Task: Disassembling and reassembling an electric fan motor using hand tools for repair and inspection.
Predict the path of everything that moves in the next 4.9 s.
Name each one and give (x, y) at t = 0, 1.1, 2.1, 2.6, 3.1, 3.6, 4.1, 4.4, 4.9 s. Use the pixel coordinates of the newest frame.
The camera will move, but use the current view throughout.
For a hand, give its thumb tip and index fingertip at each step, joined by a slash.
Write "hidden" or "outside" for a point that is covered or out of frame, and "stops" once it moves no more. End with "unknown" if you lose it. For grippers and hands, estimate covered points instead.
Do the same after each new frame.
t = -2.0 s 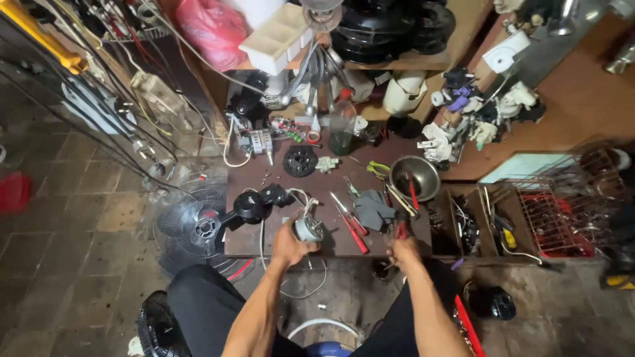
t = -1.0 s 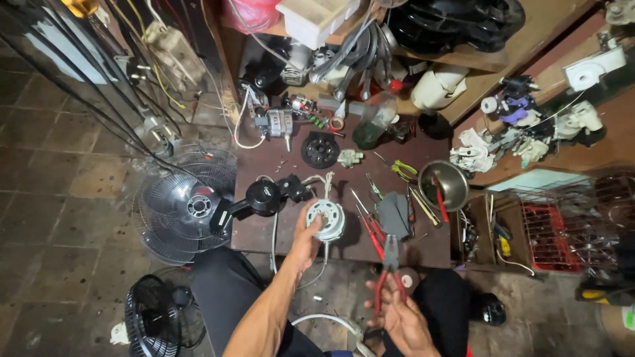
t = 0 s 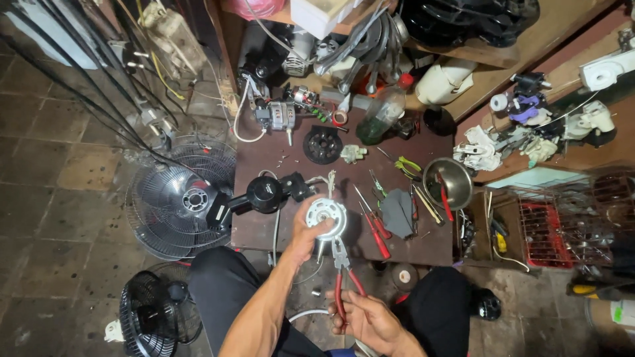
silver fan motor: (326, 218) (319, 226) (311, 232) (312, 234) (315, 237) (314, 229) (316, 239) (315, 228) (316, 229)
red-handled pliers: (343, 272) (359, 277) (353, 273) (352, 276) (366, 263) (356, 269) (364, 264) (359, 267) (355, 271)
left hand: (332, 226)/(323, 196) (319, 231)/(322, 202) (309, 246)/(324, 216) (310, 249)/(325, 220) (311, 252)/(328, 225) (314, 243)/(326, 211) (314, 252)/(330, 227) (314, 242)/(327, 213) (315, 243)/(327, 213)
right hand: (351, 294)/(327, 295) (367, 294)/(348, 292) (366, 277)/(353, 299) (360, 285)/(360, 305) (375, 277)/(380, 292) (365, 274)/(357, 296) (375, 268)/(383, 290) (374, 267)/(358, 289) (369, 273)/(353, 295)

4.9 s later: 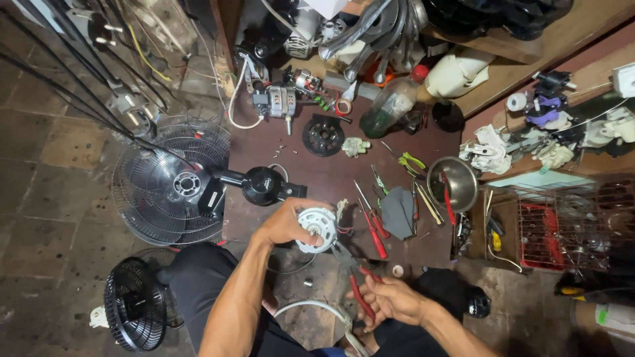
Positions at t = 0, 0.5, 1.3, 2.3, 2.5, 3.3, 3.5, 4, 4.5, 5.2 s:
silver fan motor: (316, 229) (317, 239) (333, 213) (334, 214) (335, 215) (333, 217) (328, 212) (331, 217) (328, 209) (336, 209)
red-handled pliers: (354, 274) (366, 265) (365, 306) (348, 270) (350, 269) (358, 272) (344, 264) (356, 268) (345, 258) (351, 263)
left hand: (315, 244)/(329, 212) (314, 253)/(332, 226) (326, 214)/(326, 205) (341, 223)/(336, 210) (344, 227)/(334, 206) (340, 229)/(338, 208) (335, 219)/(334, 209) (341, 232)/(332, 199) (337, 214)/(330, 198) (334, 211)/(340, 207)
right hand: (370, 277)/(351, 297) (380, 266)/(384, 291) (359, 318)/(354, 297) (354, 288)/(335, 282) (357, 280)/(336, 292) (371, 281)/(352, 294) (353, 279)/(330, 280) (368, 274)/(357, 295) (353, 266)/(332, 280) (354, 280)/(335, 273)

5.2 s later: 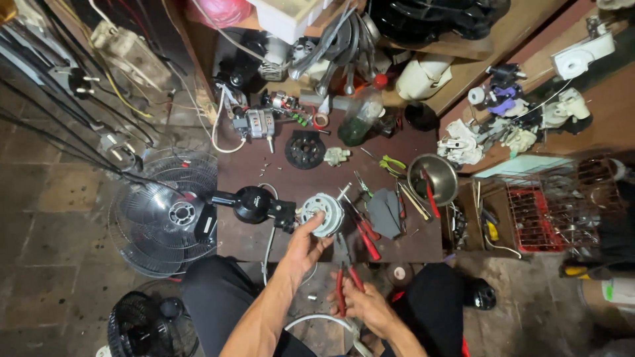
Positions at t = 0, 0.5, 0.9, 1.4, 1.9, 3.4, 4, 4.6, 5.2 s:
silver fan motor: (322, 215) (320, 212) (321, 214) (325, 217) (320, 216) (312, 218) (305, 206) stops
red-handled pliers: (345, 267) (331, 266) (328, 266) (336, 268) (331, 265) (386, 215) stops
large screwdriver with faded red handle: (363, 219) (363, 219) (363, 219) (363, 219) (363, 219) (350, 211) (337, 245) (329, 228) (327, 228)
left hand: (320, 217)/(326, 213) (315, 214)/(329, 211) (315, 216)/(330, 215) (331, 229)/(322, 211) (325, 220)/(329, 215) (319, 239)/(295, 220) (306, 215)/(294, 192) (309, 215)/(295, 197) (303, 222)/(293, 196)
right hand: (347, 281)/(330, 278) (336, 280)/(320, 276) (336, 277)/(318, 281) (344, 276)/(335, 293) (339, 274)/(319, 283) (353, 225)/(355, 214) (335, 252)/(333, 235) (326, 232)/(321, 223) (325, 217)/(317, 222)

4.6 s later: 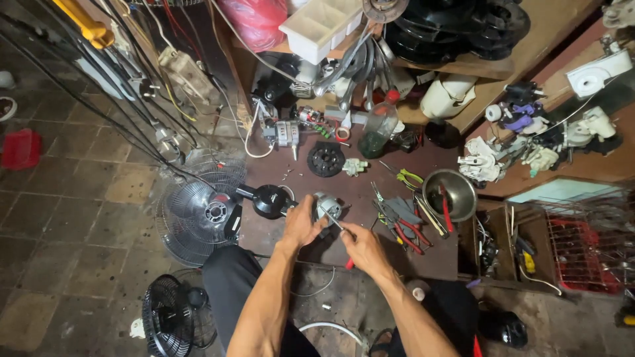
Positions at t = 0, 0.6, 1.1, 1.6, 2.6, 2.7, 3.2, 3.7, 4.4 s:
large screwdriver with faded red handle: (344, 230) (343, 230) (350, 223) (355, 219) (366, 217) (367, 218) stops
left hand: (328, 219)/(316, 202) (322, 226)/(314, 201) (324, 222)/(318, 198) (327, 227)/(318, 195) (310, 209)/(320, 200) (311, 209)/(319, 203) (314, 208)/(322, 204) stops
right hand: (343, 235)/(339, 227) (342, 220)/(335, 226) (347, 227)/(343, 214) (348, 222)/(360, 218) (344, 217)/(350, 219) (347, 216)/(351, 214) (348, 214)/(354, 208) (348, 221)/(352, 207) (347, 217)/(348, 210)

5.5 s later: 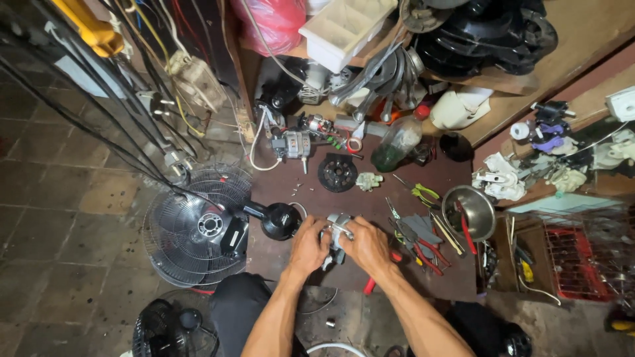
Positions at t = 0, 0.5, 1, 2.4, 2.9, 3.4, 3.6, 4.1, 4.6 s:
silver fan motor: (338, 233) (339, 240) (339, 240) (343, 249) stops
large screwdriver with faded red handle: (371, 244) (367, 241) (408, 307) (369, 272) stops
left hand: (330, 231)/(331, 227) (340, 229)/(343, 226) (301, 201)/(300, 205) (347, 256)/(344, 232) (347, 257)/(344, 232) (349, 256)/(346, 233) (353, 259)/(346, 233) (354, 258)/(346, 233) (346, 260)/(344, 232)
right hand: (340, 236)/(346, 232) (345, 236)/(347, 233) (398, 275)/(400, 283) (373, 283)/(367, 266) (376, 276)/(366, 265) (374, 276)/(364, 264) (377, 278)/(367, 267) (377, 275)/(365, 267) (365, 274)/(362, 264)

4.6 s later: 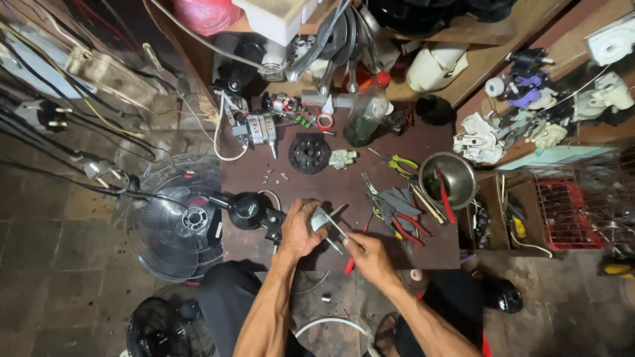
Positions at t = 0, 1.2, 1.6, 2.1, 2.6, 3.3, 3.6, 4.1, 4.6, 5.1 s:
silver fan motor: (317, 221) (325, 218) (325, 217) (325, 219) (324, 217) (326, 217) (325, 217) (323, 218) (327, 227) (329, 232)
large screwdriver with faded red handle: (351, 241) (357, 226) (359, 228) (358, 229) (358, 229) (362, 228) (369, 229) (361, 226) (367, 232) (359, 229)
left hand: (326, 233)/(321, 205) (331, 230)/(322, 202) (332, 231)/(322, 202) (331, 232)/(322, 202) (329, 231)/(323, 202) (330, 231)/(324, 201) (330, 231)/(323, 201) (330, 231)/(323, 201) (329, 210)/(329, 212) (334, 201)/(332, 193)
right hand: (347, 244)/(343, 235) (346, 223)/(349, 224) (342, 226)/(350, 220) (341, 235)/(343, 229) (344, 230)/(344, 225) (342, 224)/(345, 222) (346, 227)/(345, 219) (333, 211)/(335, 210) (345, 211)/(345, 213) (342, 204)/(339, 207)

